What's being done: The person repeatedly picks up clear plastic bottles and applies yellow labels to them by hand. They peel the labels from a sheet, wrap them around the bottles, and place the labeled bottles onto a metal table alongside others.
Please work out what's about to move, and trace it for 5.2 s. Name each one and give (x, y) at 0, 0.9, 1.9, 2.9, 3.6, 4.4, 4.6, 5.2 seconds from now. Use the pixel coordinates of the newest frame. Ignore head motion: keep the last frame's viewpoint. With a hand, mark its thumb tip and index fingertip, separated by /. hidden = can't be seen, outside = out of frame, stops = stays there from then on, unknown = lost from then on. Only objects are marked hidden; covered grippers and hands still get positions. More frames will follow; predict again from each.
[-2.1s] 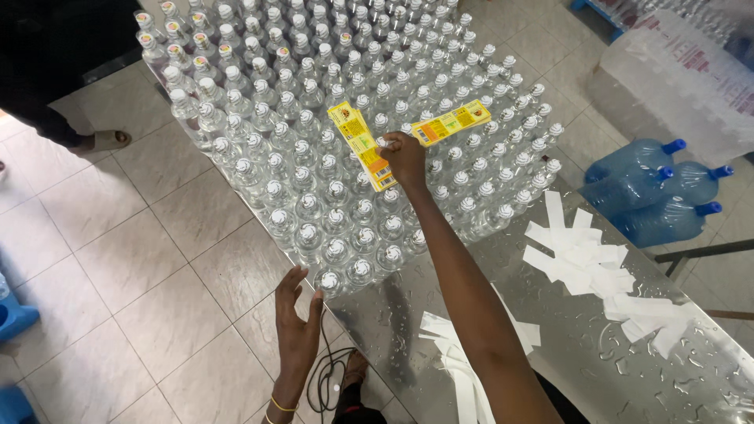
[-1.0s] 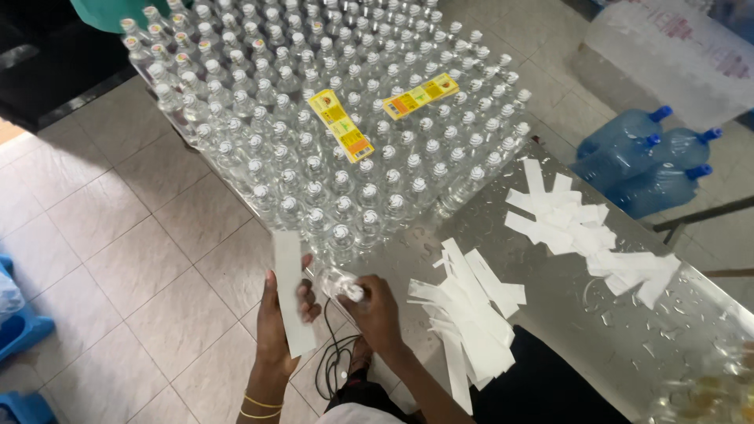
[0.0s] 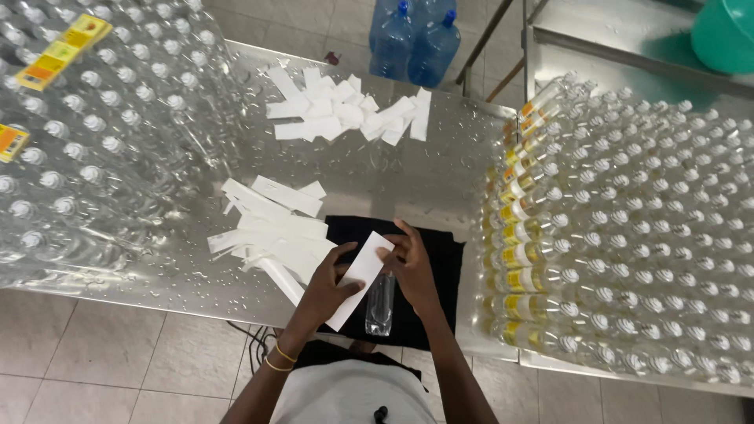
yellow bottle label: (359, 279) (383, 281) (370, 289) (368, 266) (361, 266) (406, 261) (386, 256) (380, 286)
left hand: (361, 286)/(354, 245) (357, 278)/(352, 261) (355, 271)/(351, 261) (352, 283)/(359, 269) (344, 260)/(356, 262) (388, 292)/(382, 255) (377, 284)/(369, 254) (376, 285)/(362, 269)
right hand: (386, 250)/(396, 223) (363, 286)/(373, 260) (388, 277)/(385, 271) (386, 264)/(381, 261) (369, 271)/(363, 271) (422, 274)/(421, 268) (385, 292)/(387, 276) (426, 298)/(422, 292)

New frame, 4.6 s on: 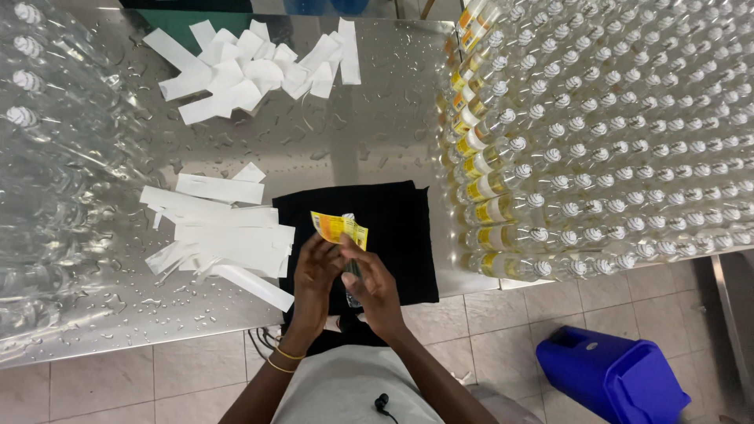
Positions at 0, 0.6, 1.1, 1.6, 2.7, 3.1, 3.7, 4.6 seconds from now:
clear plastic bottle with white cap: (353, 266) (353, 266) (353, 266) (353, 266) (353, 266) (345, 248) (359, 260) (418, 263)
yellow bottle label: (339, 231) (343, 259) (363, 264) (357, 282) (354, 283) (365, 275) (386, 286) (430, 298)
left hand: (338, 262)/(321, 231) (338, 261)/(321, 246) (353, 284)/(354, 282) (349, 286)/(342, 290) (351, 283)/(344, 291) (330, 277)/(327, 262) (374, 264)/(356, 248) (440, 284)/(391, 222)
right hand: (346, 271)/(345, 252) (393, 259)/(389, 251) (377, 262)/(377, 258) (376, 282)/(380, 280) (359, 287)/(378, 276) (364, 295)/(401, 256) (378, 291)/(402, 248) (434, 276)/(459, 214)

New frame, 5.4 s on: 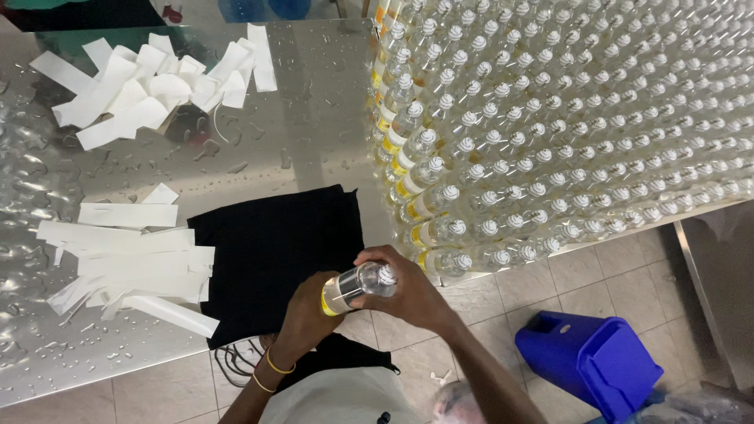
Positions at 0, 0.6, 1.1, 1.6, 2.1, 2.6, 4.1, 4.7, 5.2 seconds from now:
clear plastic bottle with white cap: (356, 286) (346, 47) (376, 47) hidden hidden hidden hidden hidden hidden
yellow bottle label: (337, 296) (336, 56) (372, 51) hidden hidden hidden hidden hidden hidden
clear plastic bottle with white cap: hidden hidden hidden hidden hidden outside (236, 279) stops
yellow bottle label: hidden hidden hidden outside outside outside (172, 259) (142, 289) (79, 303)
left hand: (347, 303)/(342, 278) (210, 332)/(202, 341) (191, 391)/(197, 378) (29, 326)/(99, 263) outside outside (180, 260)/(169, 244) (156, 277)/(161, 262) (38, 276)/(38, 258)
right hand: (354, 301)/(359, 261) (348, 45)/(339, 22) (385, 41)/(372, 25) (124, 358)/(84, 315) outside outside (180, 271)/(187, 232) (157, 267)/(158, 261) (200, 318)/(192, 312)

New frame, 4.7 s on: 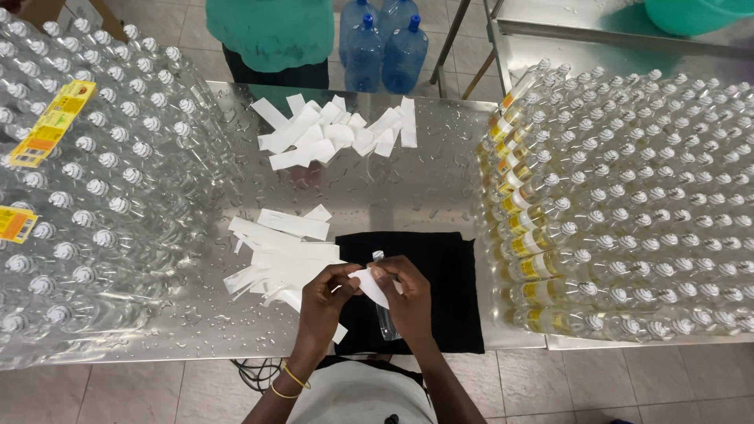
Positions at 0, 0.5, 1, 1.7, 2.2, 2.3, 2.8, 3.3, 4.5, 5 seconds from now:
yellow bottle label: (370, 285) (318, 287) (336, 292) (361, 277) (368, 261) (366, 261) (363, 274) (429, 261) (391, 306) (392, 314)
white label backing strip: hidden hidden hidden hidden (353, 261) (352, 247) (336, 256) (254, 254) hidden hidden
left hand: (358, 280)/(360, 269) (292, 260)/(286, 247) (336, 275)/(331, 256) (349, 278)/(358, 274) (306, 261)/(331, 263) (338, 277)/(345, 254) (333, 275)/(336, 267) (273, 262)/(236, 256) (380, 309)/(374, 317) (381, 318)/(372, 326)
right hand: (375, 271)/(369, 267) (374, 323)/(367, 317) (362, 289)/(359, 282) (364, 285)/(358, 279) (391, 269)/(389, 270) (391, 271)/(388, 270) (394, 278)/(392, 277) (457, 275)/(454, 274) (410, 313)/(409, 310) (410, 319)/(410, 317)

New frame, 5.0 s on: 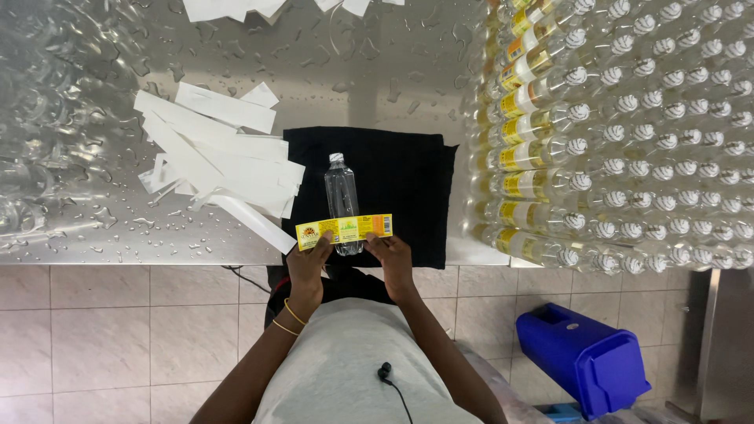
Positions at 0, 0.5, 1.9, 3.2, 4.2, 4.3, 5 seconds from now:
clear plastic bottle with white cap: (343, 205) (343, 205) (301, 215) (384, 256) (518, 249) (509, 245) hidden
yellow bottle label: (344, 231) (345, 232) (337, 227) (342, 238) (494, 241) (491, 241) hidden
left hand: (333, 232)/(324, 237) (334, 237)/(327, 240) (292, 201)/(282, 186) (355, 278)/(336, 236) (376, 220)/(358, 184) (367, 215)/(349, 181) outside
right hand: (365, 235)/(368, 230) (367, 234)/(369, 232) (340, 261)/(396, 216) (387, 262)/(433, 240) (502, 241)/(541, 241) (508, 241)/(547, 240) (145, 227)/(131, 194)

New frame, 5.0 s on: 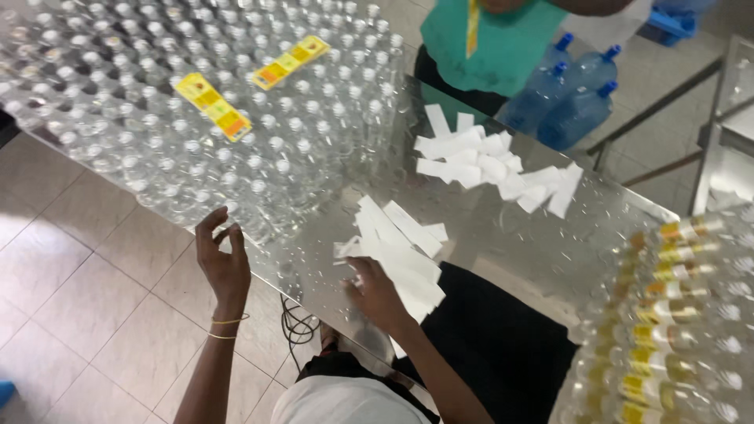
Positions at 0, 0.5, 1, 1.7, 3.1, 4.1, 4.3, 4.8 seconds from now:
clear plastic bottle with white cap: hidden (244, 242) (359, 281) (463, 343) stops
yellow bottle label: (213, 105) (210, 97) (216, 101) (441, 254) (466, 318) (459, 349) (461, 351) (478, 370)
left hand: (234, 225)/(225, 210) (245, 154)/(241, 126) (218, 123)/(222, 118) (405, 246)/(406, 229) (459, 303)/(460, 295) (466, 324)/(465, 297) (472, 329)/(469, 298) (462, 335)/(472, 333)
right hand: (343, 283)/(347, 258) (230, 244)/(238, 220) (373, 269)/(411, 258) (495, 308)/(509, 292) (473, 312)/(475, 301) (489, 341)/(485, 331) (485, 344)/(475, 341) (476, 346)/(470, 338)

